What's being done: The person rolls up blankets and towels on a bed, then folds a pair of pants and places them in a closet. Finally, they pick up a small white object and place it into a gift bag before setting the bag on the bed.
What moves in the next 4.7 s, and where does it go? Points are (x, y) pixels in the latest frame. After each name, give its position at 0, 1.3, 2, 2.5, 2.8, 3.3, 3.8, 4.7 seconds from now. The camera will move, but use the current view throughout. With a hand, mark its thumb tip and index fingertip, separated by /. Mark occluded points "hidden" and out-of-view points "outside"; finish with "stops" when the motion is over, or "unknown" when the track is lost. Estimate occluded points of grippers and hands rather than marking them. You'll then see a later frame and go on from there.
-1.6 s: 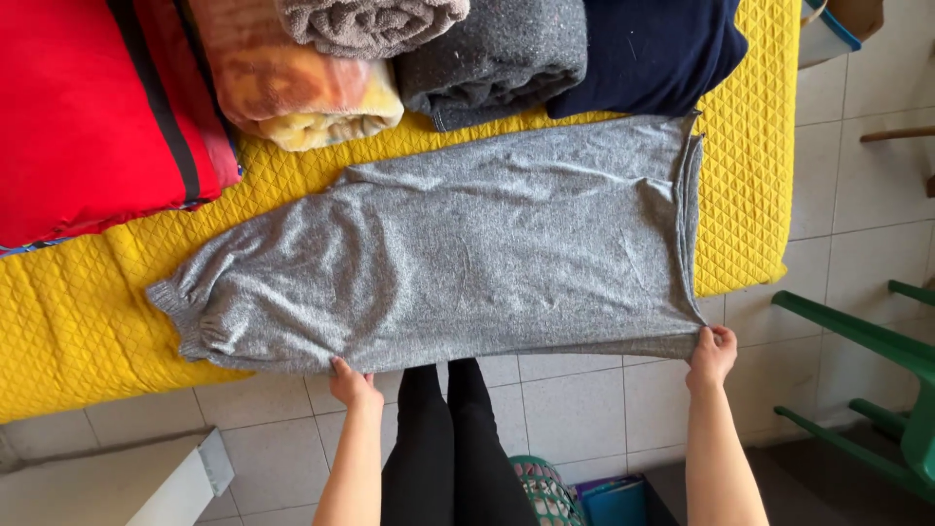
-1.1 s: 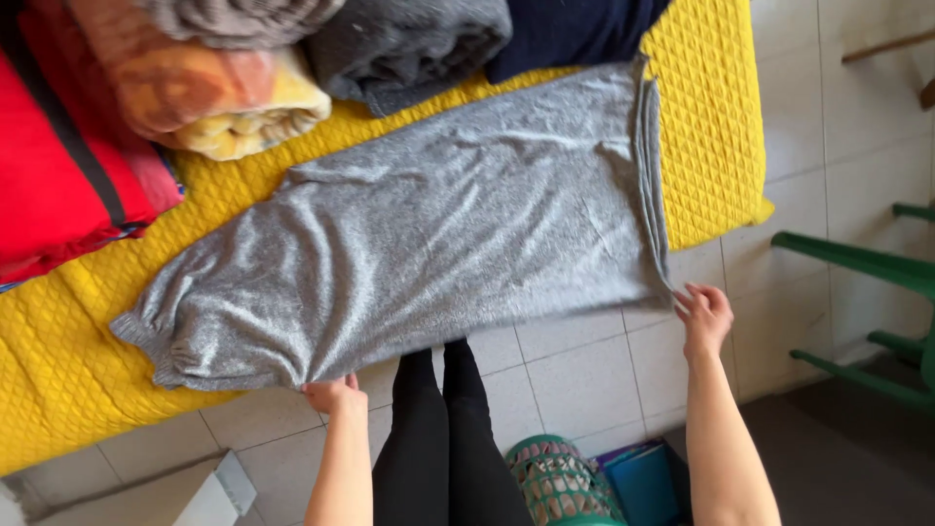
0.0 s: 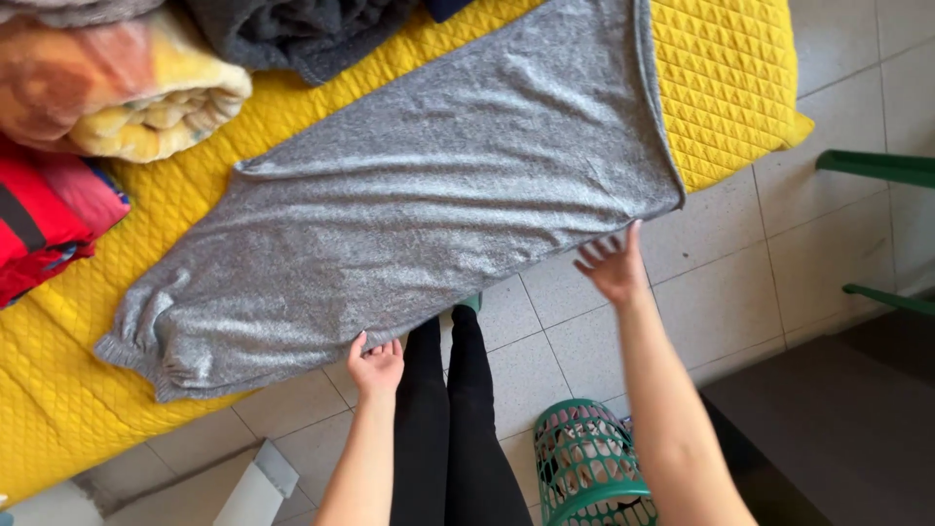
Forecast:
gray pants: (409, 212) (326, 146) (229, 205) (266, 205) (260, 212) (345, 164) (399, 130) (387, 132)
left hand: (362, 333)/(369, 324) (219, 232)/(185, 207) (63, 355)/(42, 344) (117, 344)/(148, 352) (115, 310)/(106, 301) (289, 287)/(260, 255) (341, 276)/(330, 246) (282, 246)/(293, 233)
right hand: (643, 224)/(615, 234) (443, 139)/(422, 127) (235, 285)/(188, 249) (184, 324)/(149, 290) (192, 305)/(158, 277) (330, 191)/(338, 175) (405, 175)/(411, 155) (314, 225)/(311, 191)

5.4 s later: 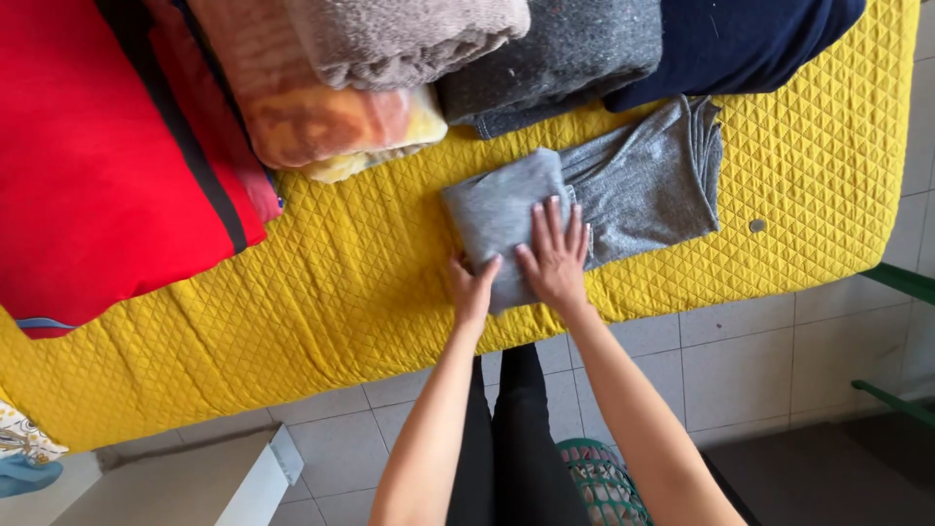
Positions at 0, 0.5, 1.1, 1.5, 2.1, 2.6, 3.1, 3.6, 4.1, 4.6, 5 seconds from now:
gray pants: (577, 205) (654, 189) (646, 181) (588, 249) (625, 468) outside outside outside outside outside outside
dark wood wardrobe door: (840, 475) (840, 475) (840, 475) (840, 475) (840, 475) (840, 475) (840, 475) (840, 475) (840, 475) outside outside
left hand: (501, 258)/(465, 245) (624, 241)/(612, 199) (615, 216)/(586, 207) (574, 282)/(570, 251) (581, 504)/(612, 446) outside outside outside outside outside outside
right hand: (514, 250)/(531, 210) (747, 197)/(705, 184) (651, 211)/(690, 176) (640, 256)/(643, 221) (699, 471)/(675, 419) outside outside outside outside outside outside

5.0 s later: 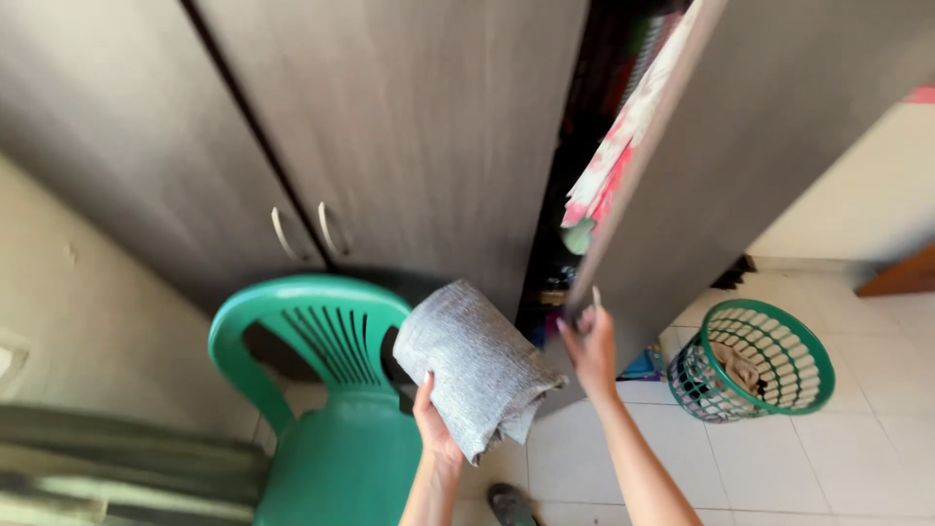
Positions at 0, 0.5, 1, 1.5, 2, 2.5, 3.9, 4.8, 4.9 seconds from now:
gray pants: (473, 368) (630, 339) (655, 250) (661, 193) (661, 178) (698, 101) outside outside outside
dark wood wardrobe door: (745, 175) outside outside stops
left hand: (430, 376)/(460, 363) (577, 344)/(603, 337) (615, 263)/(632, 255) (586, 198)/(616, 200) (625, 160)/(620, 173) (675, 80)/(672, 92) outside outside outside
right hand: (562, 326)/(588, 316) (778, 397)/(803, 379) (703, 305)/(687, 302) (700, 208)/(688, 205) (685, 189)/(672, 191) (732, 117)/(717, 128) outside outside outside

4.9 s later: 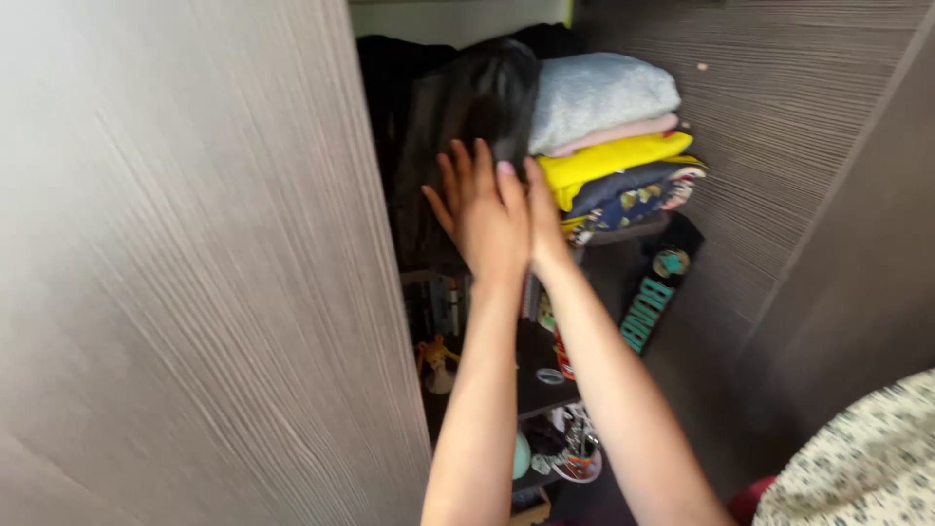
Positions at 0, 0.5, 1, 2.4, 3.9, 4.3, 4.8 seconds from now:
dark wood wardrobe door: (869, 292) hidden hidden outside outside outside hidden
black leather-like garment: (470, 117) (474, 180) (425, 190) hidden hidden hidden hidden
left hand: (507, 168)/(477, 137) (505, 316)/(458, 274) (522, 356)/(472, 305) outside outside outside unknown
right hand: (512, 178)/(505, 159) (496, 130)/(478, 130) (479, 122)/(456, 122) outside outside outside unknown

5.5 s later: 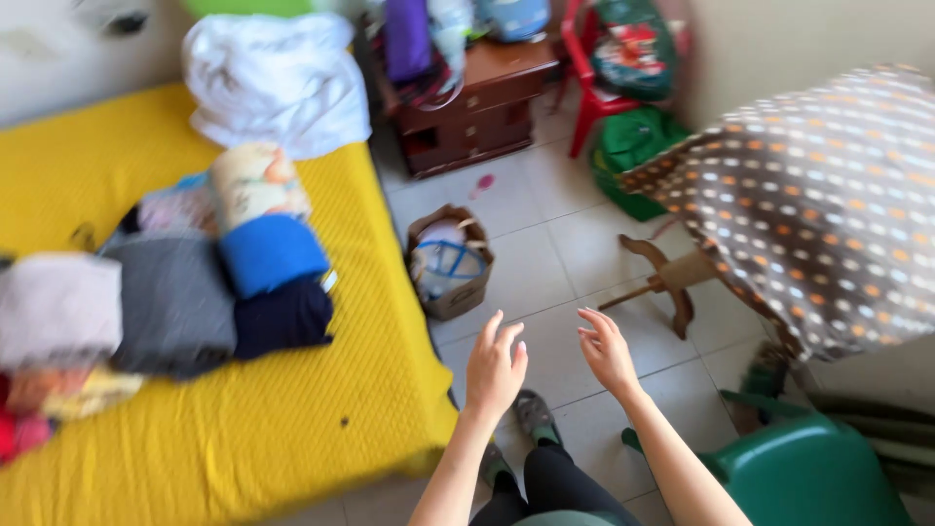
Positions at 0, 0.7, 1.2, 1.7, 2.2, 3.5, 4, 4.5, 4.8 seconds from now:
small white figurine lamp: hidden hidden hidden hidden (654, 27) (654, 27) outside outside outside
Christmas plastic gift bag: (636, 47) (636, 47) (636, 47) (636, 47) (599, 65) (617, 74) (628, 33) (630, 24) (630, 24)
left hand: (520, 345)/(516, 326) (628, 225)/(627, 212) (616, 97)/(616, 95) (623, 45)/(624, 48) (576, 14)/(549, 30) outside/(594, 17) outside/(596, 8) outside outside
right hand: (583, 332)/(579, 310) (676, 226)/(665, 219) (655, 111)/(646, 107) (647, 109)/(641, 107) (650, 68)/(644, 68) (589, 39)/(597, 34) outside outside outside

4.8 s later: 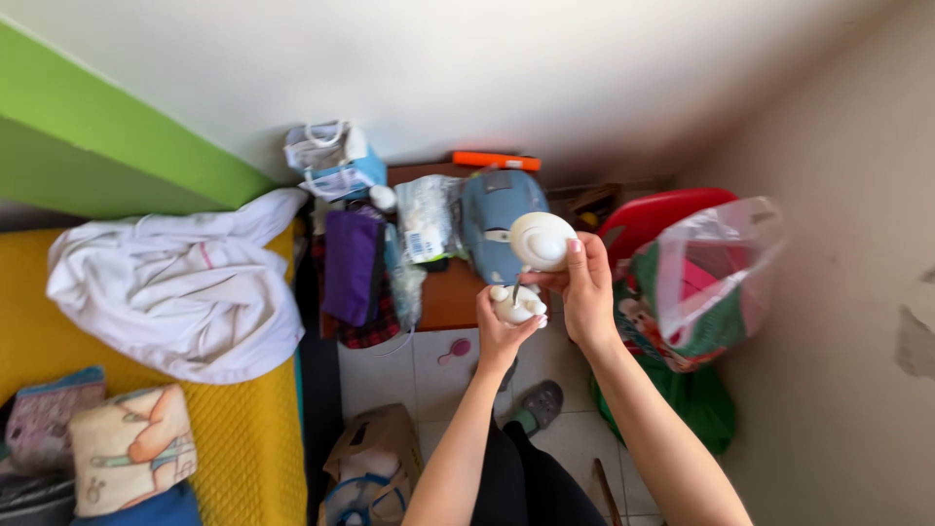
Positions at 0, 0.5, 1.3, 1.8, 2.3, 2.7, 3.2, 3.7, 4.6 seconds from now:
small white figurine lamp: (532, 263) (447, 272) (452, 270) (465, 288) (465, 288) (465, 288) (465, 288) (465, 288) hidden
Christmas plastic gift bag: (698, 285) (698, 285) (698, 285) (697, 280) (719, 328) (716, 374) (647, 404) (342, 433) outside
left hand: (542, 319)/(498, 288) (468, 298)/(428, 285) (472, 303)/(435, 292) (530, 367)/(535, 364) (602, 361)/(602, 330) (699, 430)/(733, 332) (651, 494)/(656, 471) outside outside
right hand: (575, 243)/(560, 244) (475, 260)/(470, 265) (498, 279)/(497, 276) (703, 311)/(711, 328) (842, 375)/(818, 384) (889, 472)/(851, 450) (741, 514)/outside (305, 514)/(299, 489) outside

